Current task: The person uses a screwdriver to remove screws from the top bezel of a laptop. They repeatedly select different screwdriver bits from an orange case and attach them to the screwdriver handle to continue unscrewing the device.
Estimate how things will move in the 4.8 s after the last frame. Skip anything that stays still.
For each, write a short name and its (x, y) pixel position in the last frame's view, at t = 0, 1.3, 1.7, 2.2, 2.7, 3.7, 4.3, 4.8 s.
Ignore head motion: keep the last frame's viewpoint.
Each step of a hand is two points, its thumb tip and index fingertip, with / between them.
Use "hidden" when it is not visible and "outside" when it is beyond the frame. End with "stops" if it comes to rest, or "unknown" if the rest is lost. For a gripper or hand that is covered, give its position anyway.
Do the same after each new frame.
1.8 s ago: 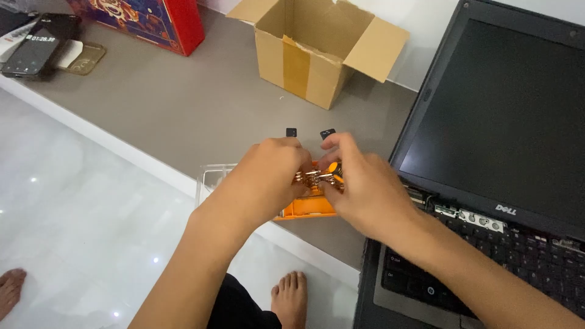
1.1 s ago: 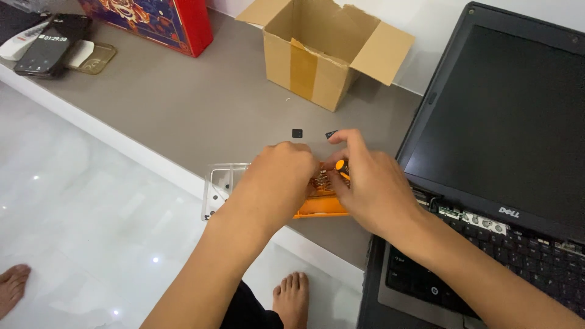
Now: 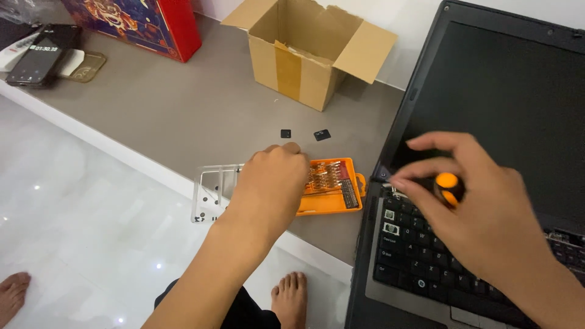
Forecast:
orange and black screwdriver handle: (448, 189) outside outside outside outside (429, 167) (424, 167) (420, 171)
small metal screwdriver bit: (388, 186) (558, 218) (567, 223) (575, 245) (559, 236) hidden hidden hidden
left hand: (270, 186)/(291, 183) outside/(577, 223) (562, 226)/(543, 197) (571, 254)/(554, 222) (569, 248)/(543, 210) (406, 186)/(403, 185) (401, 187)/(403, 184) (399, 190)/(401, 179)
right hand: (396, 182)/(412, 147) (559, 222)/outside outside outside outside (422, 165)/(426, 156) (418, 167)/(424, 157) (417, 157)/(432, 166)

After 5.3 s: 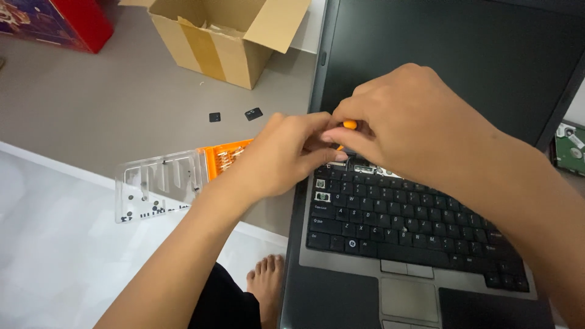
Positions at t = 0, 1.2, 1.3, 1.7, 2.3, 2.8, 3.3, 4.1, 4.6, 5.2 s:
orange and black screwdriver handle: (346, 135) (342, 133) (341, 134) (339, 135) (346, 128) (352, 121) (530, 144) (545, 149) (525, 148) (518, 154)
left hand: (342, 154)/(324, 155) (348, 159)/(336, 136) (347, 160)/(332, 138) (346, 159)/(323, 144) (357, 165)/(330, 137) (352, 156)/(342, 153) (510, 175)/(478, 178) (516, 166)/(506, 162) (500, 165)/(489, 164) (495, 171)/(483, 167)
right hand: (329, 136)/(341, 137) (330, 129)/(363, 137) (329, 132)/(360, 139) (335, 136)/(346, 146) (347, 140)/(365, 159) (350, 123)/(348, 105) (533, 137)/(524, 126) (549, 145)/(554, 131) (526, 149)/(530, 133) (523, 159)/(516, 140)

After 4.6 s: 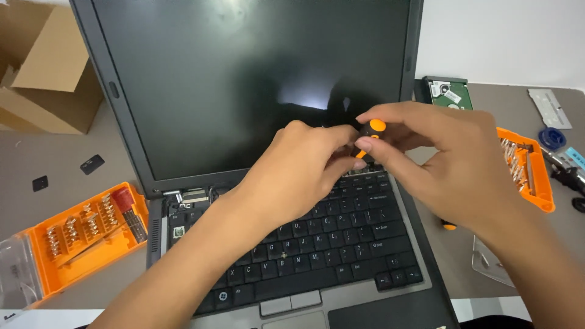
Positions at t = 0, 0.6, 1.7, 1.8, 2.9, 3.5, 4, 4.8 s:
orange and black screwdriver handle: (369, 139) (368, 146) (370, 141) (368, 142) (361, 143) (356, 142) (363, 152) (365, 150)
left hand: (356, 161)/(348, 161) (356, 167)/(346, 165) (356, 166)/(370, 121) (356, 167)/(371, 124) (357, 174)/(349, 152) (347, 170)/(354, 150) (358, 173)/(359, 152) (369, 179)/(364, 157)
right hand: (363, 144)/(364, 124) (366, 155)/(358, 132) (369, 154)/(401, 151) (367, 155)/(404, 155) (368, 142)/(406, 166) (354, 146)/(402, 164) (375, 152)/(406, 167) (383, 153)/(382, 160)

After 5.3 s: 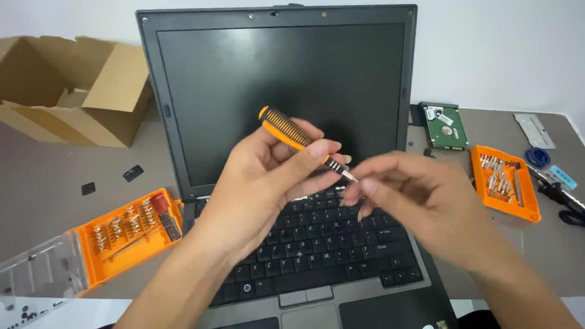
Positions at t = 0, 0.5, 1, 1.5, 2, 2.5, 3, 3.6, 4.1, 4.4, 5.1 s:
orange and black screwdriver handle: (292, 134) (278, 144) (274, 153) (156, 205) outside outside (52, 231) (51, 229) (53, 228) stops
small metal screwdriver bit: (350, 176) (345, 173) (349, 180) (281, 213) (158, 299) (106, 228) (115, 223) (119, 222) (122, 217) (120, 217) (114, 225)
left hand: (323, 148)/(323, 138) (300, 157)/(301, 128) (305, 177)/(314, 134) (197, 224)/(190, 225) (167, 307)/(163, 308) (0, 225)/(11, 199) (56, 240)/(67, 226) (53, 240)/(63, 226) (51, 239)/(62, 225) (56, 240)/(62, 223) (56, 242)/(63, 223)
right hand: (365, 189)/(347, 180) (350, 193)/(340, 183) (355, 200)/(346, 187) (290, 229)/(292, 220) (146, 304)/(140, 300) (120, 223)/(115, 225) (114, 212)/(119, 214) (128, 217)/(127, 216) (142, 210)/(132, 208) (139, 210)/(129, 211) (112, 216)/(115, 216)

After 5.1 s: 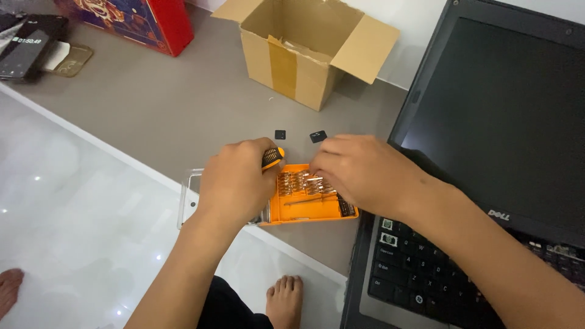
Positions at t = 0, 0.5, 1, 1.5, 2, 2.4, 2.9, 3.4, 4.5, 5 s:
right hand: (318, 169)/(313, 169) (318, 170)/(317, 170) (322, 168)/(315, 172) (323, 172)/(315, 174) (327, 175)/(321, 175) (321, 171)/(317, 178) (325, 175)/(320, 177) (319, 175)/(315, 170) (314, 177)/(300, 181) (329, 168)/(306, 175)

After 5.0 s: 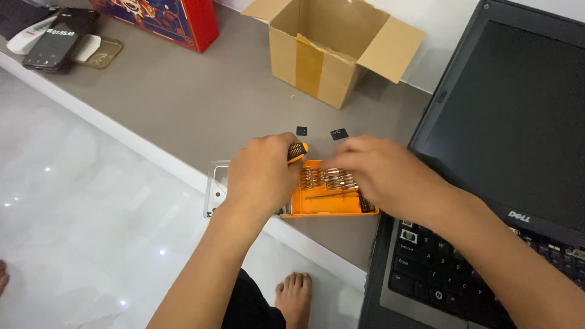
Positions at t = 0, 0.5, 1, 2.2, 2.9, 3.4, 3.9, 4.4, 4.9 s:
orange and black screwdriver handle: (295, 153) (298, 153) (328, 163) (318, 166) (339, 181) (351, 189) (298, 150) (294, 162) (299, 160)
left hand: (292, 165)/(293, 151) (303, 158)/(301, 160) (313, 172)/(337, 164) (308, 173)/(335, 168) (332, 186)/(358, 176) (333, 185)/(362, 189) (306, 153)/(318, 153) (308, 165)/(312, 168) (300, 166)/(316, 163)
right hand: (349, 163)/(326, 169) (447, 195)/(417, 186) (472, 296)/(443, 282) (280, 289)/(285, 281) (280, 289)/(286, 281) (280, 287)/(287, 282) (280, 285)/(287, 277) (279, 290)/(284, 282) (281, 291)/(286, 281)

